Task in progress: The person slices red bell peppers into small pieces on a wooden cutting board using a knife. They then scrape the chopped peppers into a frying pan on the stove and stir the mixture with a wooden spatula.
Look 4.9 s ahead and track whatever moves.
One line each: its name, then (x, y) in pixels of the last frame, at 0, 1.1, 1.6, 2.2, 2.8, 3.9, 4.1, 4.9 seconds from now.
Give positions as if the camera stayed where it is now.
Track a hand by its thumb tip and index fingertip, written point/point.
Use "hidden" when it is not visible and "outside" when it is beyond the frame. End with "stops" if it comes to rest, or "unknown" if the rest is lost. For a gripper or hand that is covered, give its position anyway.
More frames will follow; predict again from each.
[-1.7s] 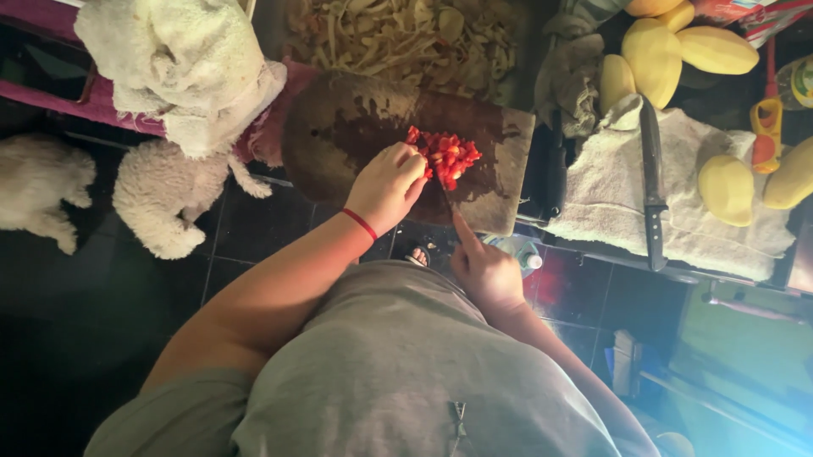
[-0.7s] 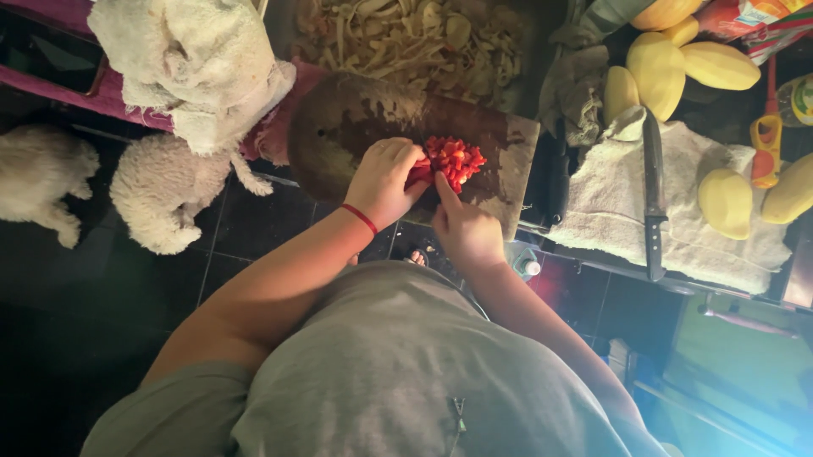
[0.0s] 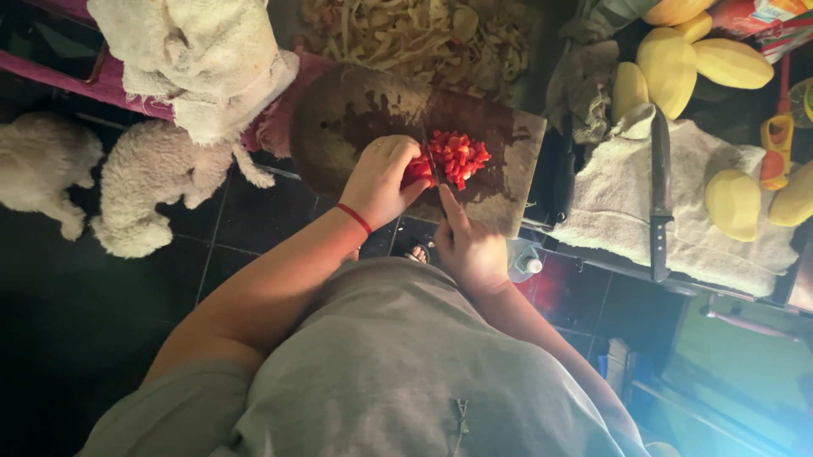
small black-handled knife: (440, 180) (446, 202) (436, 183) (427, 167) (430, 190) (426, 180) (424, 173) (443, 211)
left hand: (427, 182)/(416, 159) (426, 172)/(416, 164) (419, 179)/(411, 164) (417, 174)/(406, 171) stops
right hand: (447, 223)/(441, 189) (457, 253)/(452, 218) (440, 223)/(435, 188) (430, 211)/(428, 172) (437, 236)/(433, 200) (433, 221)/(427, 184) (430, 216)/(425, 177) (452, 259)/(448, 222)

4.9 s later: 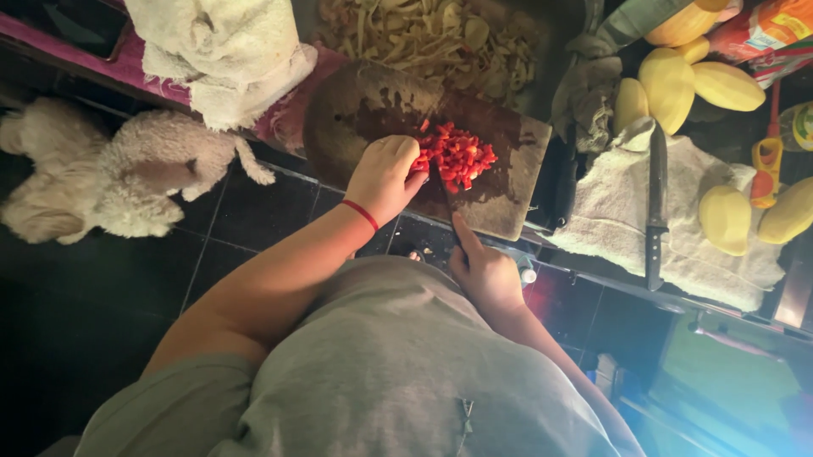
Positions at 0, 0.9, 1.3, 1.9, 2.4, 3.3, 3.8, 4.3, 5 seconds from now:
small black-handled knife: (450, 207) (435, 179) (426, 169) (442, 195) (426, 178) (434, 194) (423, 182) (419, 179) (415, 181)
left hand: (424, 173)/(412, 162) (421, 173)/(413, 162) (417, 170)/(409, 161) (417, 184)/(412, 150) (413, 174)/(407, 164) (410, 175)/(410, 155) (404, 167)/(397, 159) (403, 155)/(393, 158) (398, 158)/(389, 155)
right hand: (457, 254)/(454, 218) (440, 220)/(434, 183) (430, 210)/(426, 171) (445, 235)/(442, 197) (433, 221)/(426, 181) (443, 235)/(437, 198) (431, 225)/(422, 184) stops

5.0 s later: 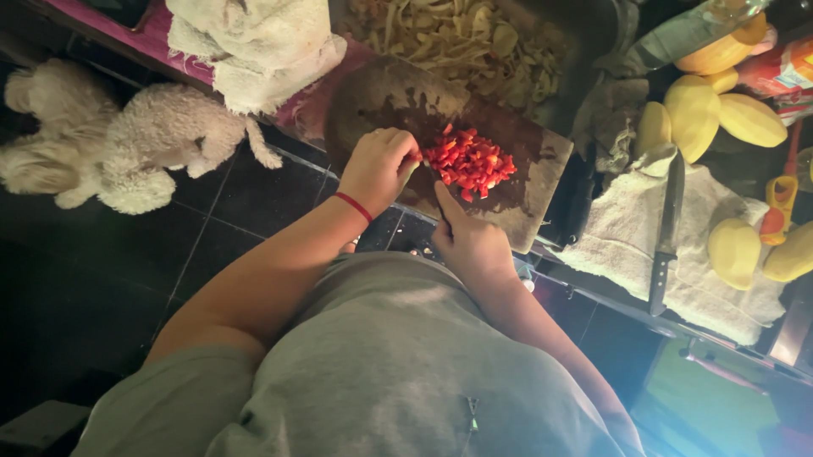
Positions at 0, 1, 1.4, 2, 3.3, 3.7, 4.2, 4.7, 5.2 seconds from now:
small black-handled knife: (436, 185) (442, 194) (437, 192) (421, 181) (434, 185) (439, 185) (438, 184) (427, 173) (422, 169)
left hand: (419, 159)/(411, 156) (420, 173)/(407, 144) (410, 165)/(405, 141) (402, 157)/(397, 154) (413, 162)/(407, 131) (405, 152)/(404, 130) (402, 145)/(397, 141) (408, 153)/(399, 143) (404, 153)/(399, 144)
right hand: (444, 227)/(439, 185) (448, 232)/(443, 186) (448, 229)/(441, 188) (428, 220)/(423, 180) (441, 223)/(436, 179) (443, 224)/(442, 181) (443, 227)/(441, 181) (435, 217)/(430, 176) (428, 212)/(426, 175)

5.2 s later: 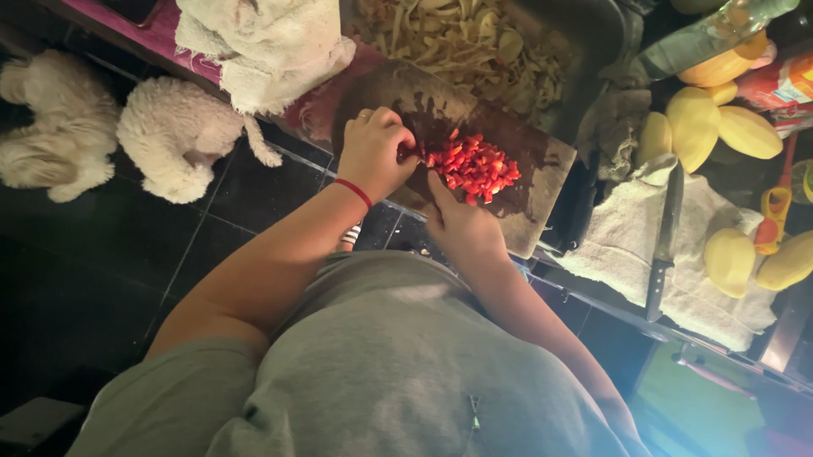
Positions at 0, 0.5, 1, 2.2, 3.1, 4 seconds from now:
small black-handled knife: (428, 174) (461, 219) (484, 231) (465, 224) (473, 226) (463, 220)
left hand: (410, 157)/(406, 148) (414, 162)/(417, 140) (437, 187)/(431, 181) (440, 193)/(432, 184) (444, 182)/(442, 178) (433, 163)/(428, 161)
right hand: (433, 217)/(432, 180) (470, 268)/(468, 226) (496, 279)/(494, 237) (479, 259)/(471, 224) (481, 267)/(479, 227) (474, 267)/(473, 234)

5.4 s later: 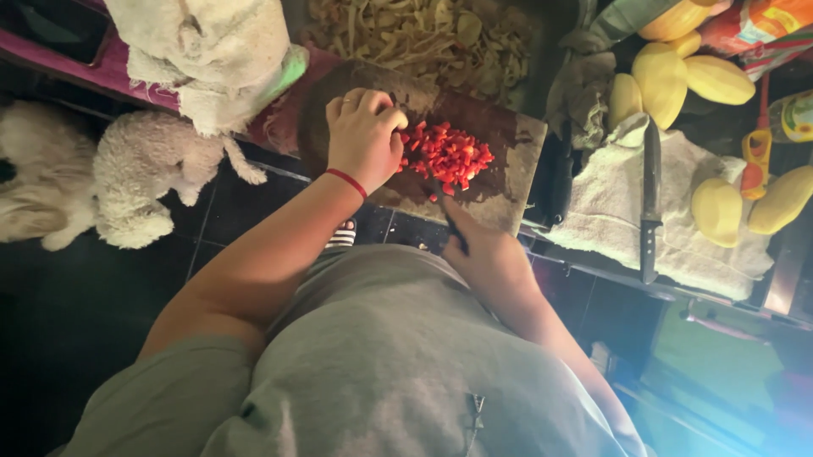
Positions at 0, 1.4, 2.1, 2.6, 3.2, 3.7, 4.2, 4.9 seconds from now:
wooden cutting board: (420, 147) (420, 147) (420, 147) (426, 143) (480, 134) (584, 96) (588, 83) (605, 79)
small black-handled knife: (440, 198) (464, 216) (497, 229) (552, 244) (676, 309) (792, 272) (570, 127) (661, 120)
chopped red bell pepper: (445, 152) (446, 150) (431, 148) (438, 143) (492, 138) (609, 99) (624, 94) (692, 93)
left hand: (397, 137)/(398, 128) (437, 164)/(434, 161) (392, 204)/(389, 200) (389, 189)/(393, 186) (401, 168)/(436, 182) (515, 171)/(538, 171) (571, 150)/(564, 143) (592, 151)/(582, 153)
right hand: (449, 247)/(443, 207) (479, 266)/(475, 230) (508, 258)/(500, 221) (553, 289)/(560, 244) (639, 345)/(674, 327) (751, 329)/(787, 293) (586, 175)/(586, 137) (656, 159)/(667, 129)

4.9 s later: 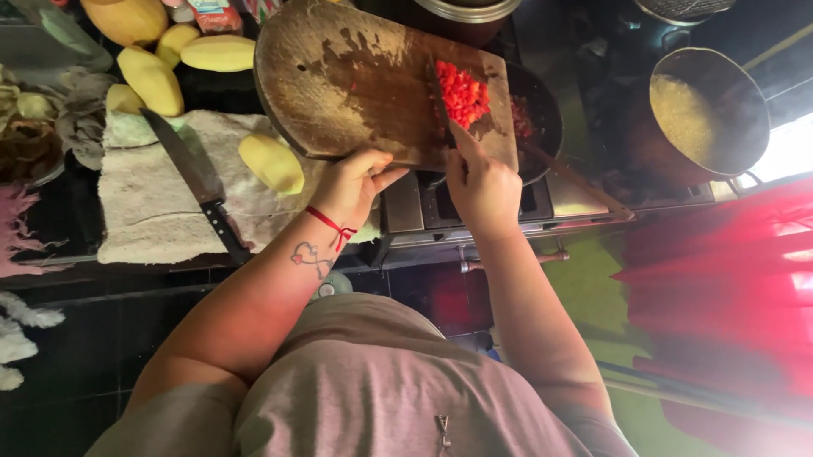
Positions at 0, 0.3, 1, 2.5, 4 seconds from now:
wooden cutting board: (386, 89) (376, 91) (332, 119) (51, 202) (161, 153)
small black-handled knife: (445, 121) (493, 133) (474, 130) (576, 220) hidden
chopped red bell pepper: (462, 94) (499, 108) (627, 204) stops
left hand: (392, 156)/(382, 159) (387, 157)/(373, 164) (347, 189)/(338, 195) outside outside/(12, 99)
right hand: (452, 156)/(452, 128) (492, 163)/(497, 141) (475, 156)/(480, 130) (573, 247)/(580, 228) (498, 258)/(495, 243)

